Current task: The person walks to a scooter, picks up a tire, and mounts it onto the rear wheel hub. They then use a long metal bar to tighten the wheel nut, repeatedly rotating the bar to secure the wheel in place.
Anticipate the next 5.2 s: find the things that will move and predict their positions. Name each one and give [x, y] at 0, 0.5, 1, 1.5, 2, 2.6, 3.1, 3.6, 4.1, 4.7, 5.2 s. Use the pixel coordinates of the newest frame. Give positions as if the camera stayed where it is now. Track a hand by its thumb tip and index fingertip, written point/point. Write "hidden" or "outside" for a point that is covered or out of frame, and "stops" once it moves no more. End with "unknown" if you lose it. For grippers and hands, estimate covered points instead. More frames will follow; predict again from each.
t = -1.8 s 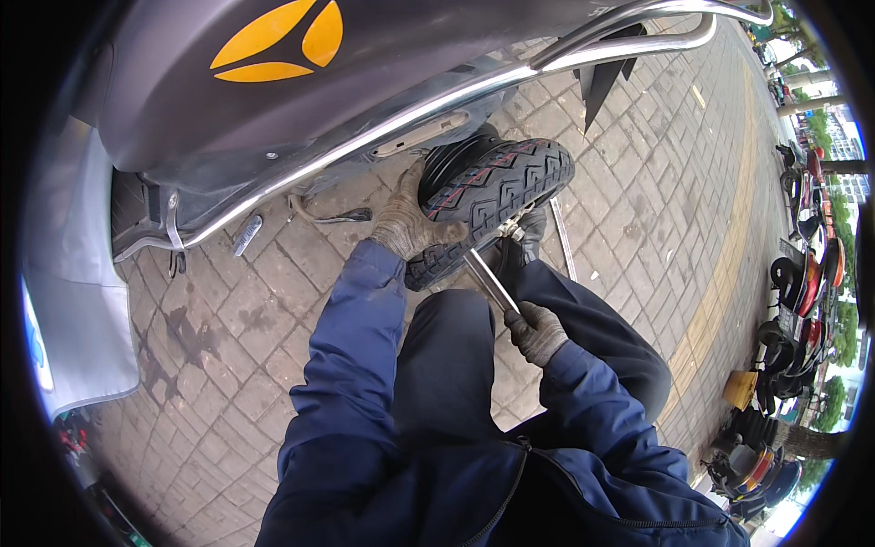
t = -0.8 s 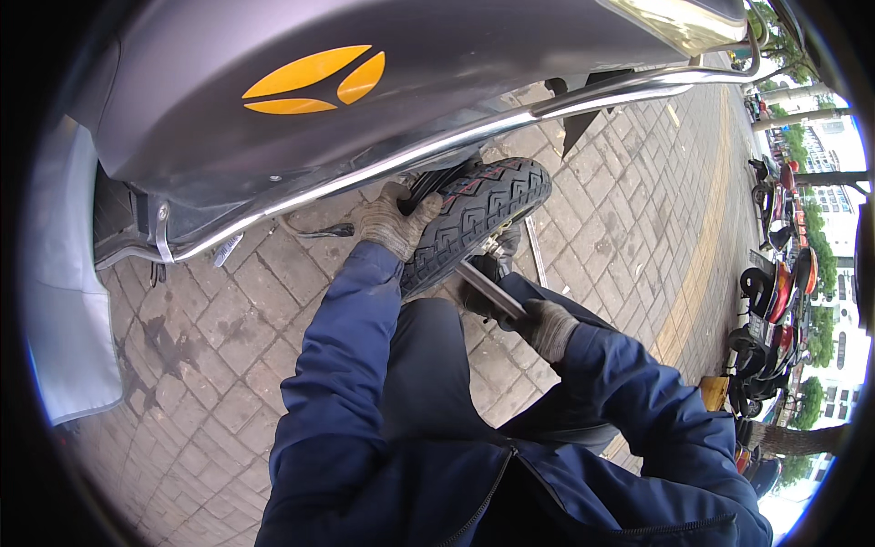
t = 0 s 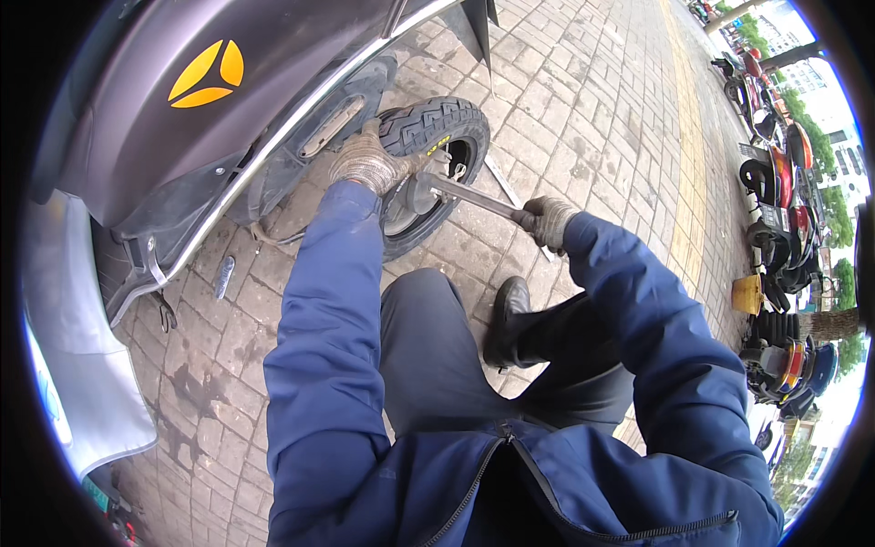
long metal tire lever: [485, 204] [375, 247] [335, 247] [357, 253] [391, 271] [444, 253] [473, 236] [499, 248] [482, 272] [479, 266] [487, 266]
left hand: [420, 164]/[372, 123] [410, 154]/[380, 127] [399, 149]/[367, 121] [395, 156]/[351, 126] [387, 153]/[355, 133] [382, 159]/[353, 150] [379, 156]/[352, 156] [372, 145]/[351, 141] [373, 167]/[352, 146] [366, 162]/[349, 143] [361, 149]/[345, 142]
right hand: [512, 218]/[519, 226] [424, 240]/[421, 248] [406, 236]/[403, 249] [420, 233]/[416, 241] [454, 255]/[444, 263] [488, 265]/[490, 286] [494, 267]/[497, 280] [516, 285]/[520, 282] [557, 271]/[528, 285] [550, 250]/[519, 256] [596, 202]/[537, 192]

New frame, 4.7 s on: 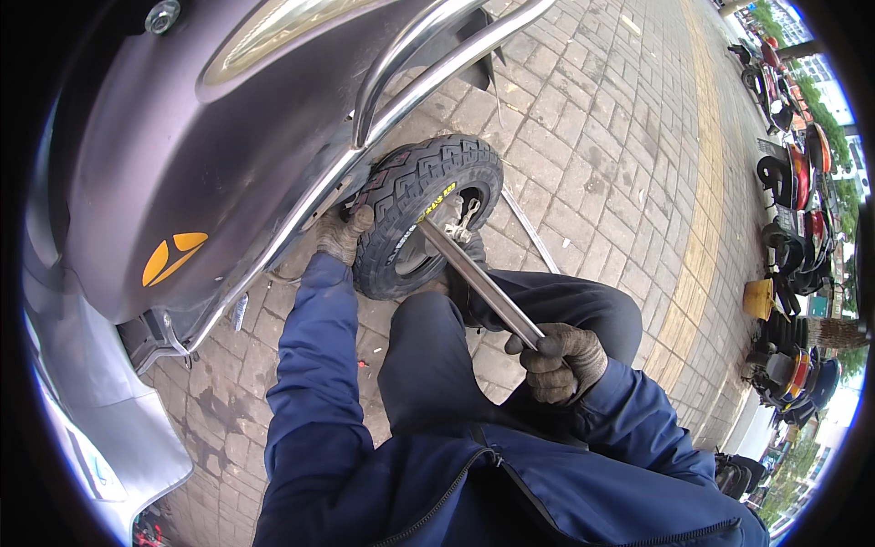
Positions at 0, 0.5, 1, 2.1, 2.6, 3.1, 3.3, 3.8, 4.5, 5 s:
black scooter tire on metal wheel hub: [427, 213] [426, 213] [424, 211] [422, 215] [428, 212] [432, 208] [430, 210] [416, 213] [408, 218] [410, 221]
long metal tire lever: [488, 290] [496, 291] [503, 289] [528, 255] [528, 255] [528, 255] [529, 261] [550, 253] [528, 269] [537, 276]
left hand: [367, 215]/[350, 184] [360, 202]/[345, 183] [355, 202]/[334, 184] [364, 177]/[347, 164] [379, 200]/[341, 184] [408, 187]/[367, 154] [405, 184]/[366, 155] [389, 183]/[351, 166] [385, 177]/[354, 165] [384, 173]/[367, 168]
right hand: [547, 344]/[517, 348] [599, 305]/[540, 283] [672, 320]/[634, 345] [407, 142]/[410, 124] [585, 279]/[584, 275] [501, 258]/[502, 252] [500, 253]/[505, 259] [531, 274]/[523, 266] [483, 270]/[465, 277] [481, 266]/[474, 284]

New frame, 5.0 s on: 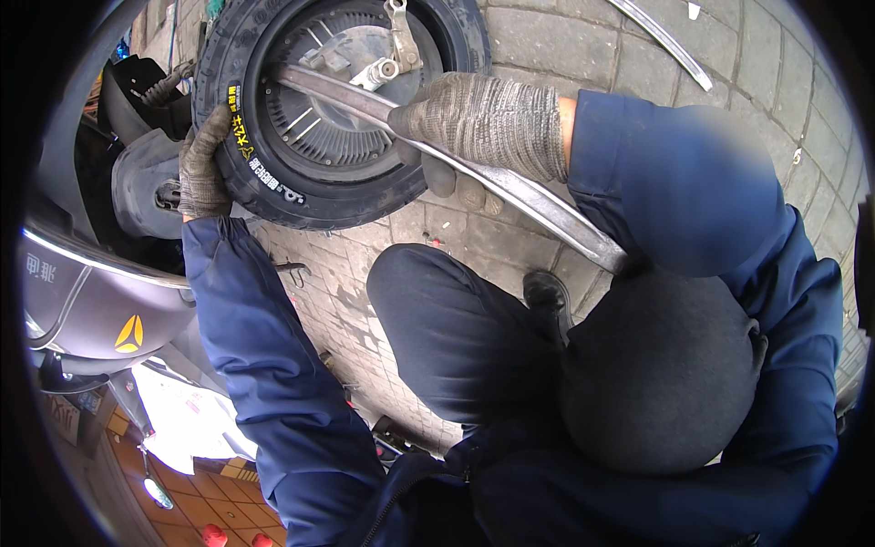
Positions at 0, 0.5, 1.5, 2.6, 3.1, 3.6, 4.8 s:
black scooter tire on metal wheel hub: [343, 90] [340, 90] [339, 89] [342, 87] [339, 80] [332, 73] [333, 62]
long metal tire lever: [444, 145] [428, 138] [396, 127] [401, 140] [390, 125] [344, 107] [250, 152]
left hand: [221, 113]/[234, 102] [216, 116]/[236, 106] [223, 120]/[233, 105] [230, 73]/[237, 57] [237, 75]/[240, 54] [272, 64]/[226, 69] [282, 74]/[241, 77]
right hand: [395, 133]/[410, 166] [405, 128]/[420, 164] [385, 139]/[406, 168] [370, 138]/[392, 156] [364, 136]/[386, 141] [364, 127]/[387, 145] [314, 357]/[329, 323]

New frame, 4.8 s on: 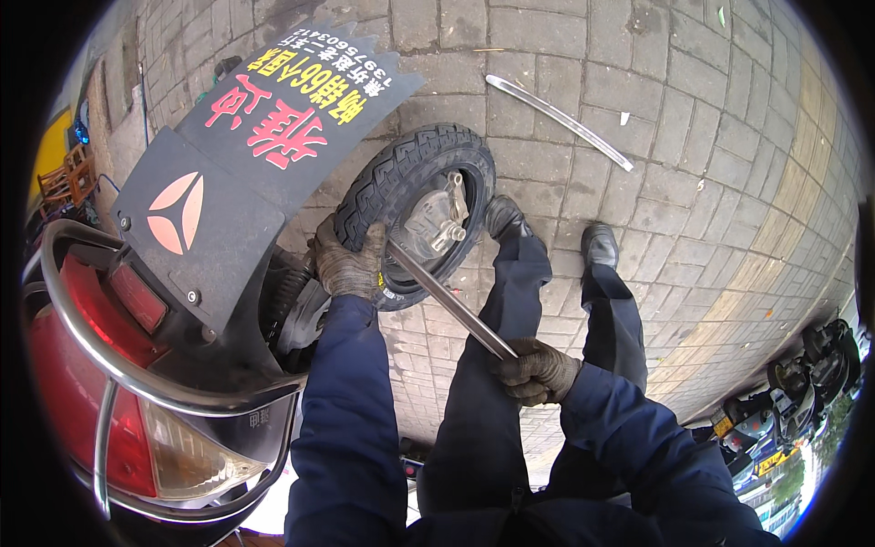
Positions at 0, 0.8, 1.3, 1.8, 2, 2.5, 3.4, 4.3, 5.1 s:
long metal tire lever: [458, 310] [414, 330] [478, 264] [477, 269] [491, 216] [470, 298] [458, 268] [444, 261] [454, 256]
left hand: [387, 228]/[329, 217] [366, 217]/[336, 201] [367, 210]/[335, 198] [369, 210]/[329, 198] [364, 207]/[329, 198] [365, 205]/[328, 196] [376, 176]/[356, 149] [362, 168]/[354, 150] [377, 174]/[322, 160]
right hand: [503, 372]/[491, 361] [423, 387]/[437, 400] [530, 296]/[524, 299] [532, 275]/[545, 278] [566, 245]/[564, 237] [535, 330]/[548, 335] [487, 312]/[487, 319] [472, 306]/[475, 309] [481, 303]/[492, 310]

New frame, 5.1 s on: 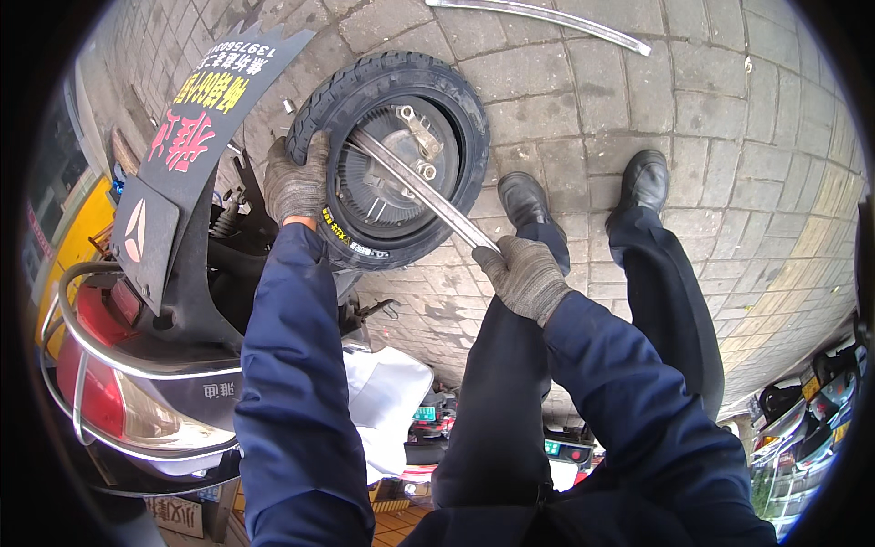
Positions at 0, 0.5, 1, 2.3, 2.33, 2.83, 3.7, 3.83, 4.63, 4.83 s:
black scooter tire on metal wheel hub: [390, 159] [379, 156] [372, 154] [388, 156] [388, 155] [389, 158] [388, 156] stops
long metal tire lever: [435, 202] [446, 204] [416, 208] [443, 203] [443, 202] [443, 198] [434, 201] [434, 202] [403, 199] [383, 182]
left hand: [323, 137]/[278, 142] [341, 144]/[292, 145] [345, 143]/[298, 141] [325, 153]/[309, 133] [325, 154]/[308, 133] [321, 153]/[316, 127] [319, 151]/[313, 127] [326, 147]/[315, 128] [348, 138]/[305, 138] [342, 131]/[305, 142]
right hand: [477, 253]/[501, 261] [483, 261]/[502, 273] [442, 278]/[455, 284] [488, 267]/[495, 256] [488, 267]/[495, 256] [493, 265]/[501, 255] [479, 257]/[501, 260] [474, 263]/[490, 260] [486, 275]/[494, 237] [486, 276]/[494, 226]

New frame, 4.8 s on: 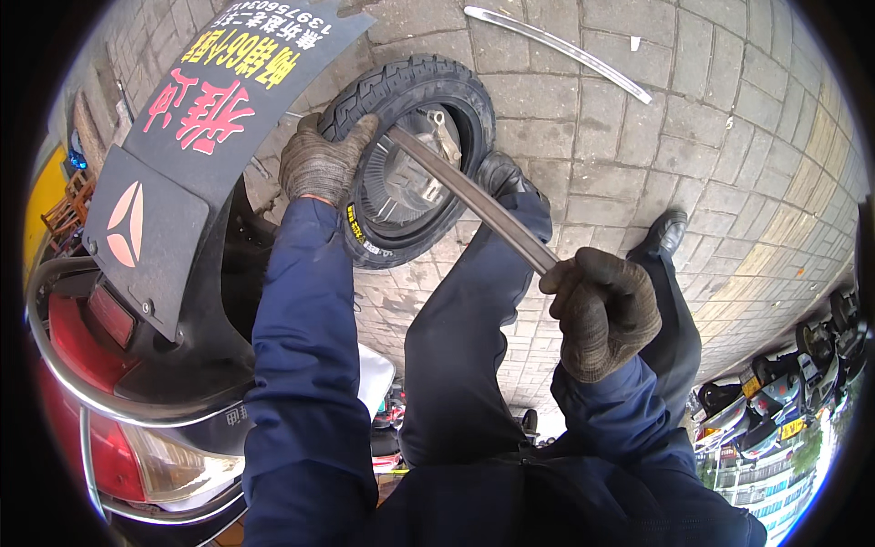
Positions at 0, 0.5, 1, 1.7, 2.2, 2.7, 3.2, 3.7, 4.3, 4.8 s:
black scooter tire on metal wheel hub: [407, 159] [404, 157] [408, 153] [398, 155] [394, 152] [392, 150] [387, 151] [389, 151] [407, 153] [406, 149]
long metal tire lever: [484, 206] [405, 173] [572, 124] [641, 198] [478, 212] [459, 207] [460, 207] [455, 204] [456, 238] [351, 221]
left hand: [374, 127]/[320, 129] [381, 137]/[329, 129] [378, 120]/[334, 107] [343, 119]/[315, 101] [328, 126]/[310, 107] [323, 128]/[307, 111] [314, 131]/[298, 114] [317, 133]/[296, 115] [367, 119]/[316, 109] [363, 98]/[310, 94]
right hand: [580, 298]/[584, 260] [435, 146]/[449, 62] [824, 125]/[791, 62] [678, 235]/[678, 237] [531, 246]/[537, 256] [508, 239]/[513, 244] [511, 242]/[516, 246] [505, 236]/[512, 242] [499, 297]/[467, 291] [352, 250]/[360, 275]

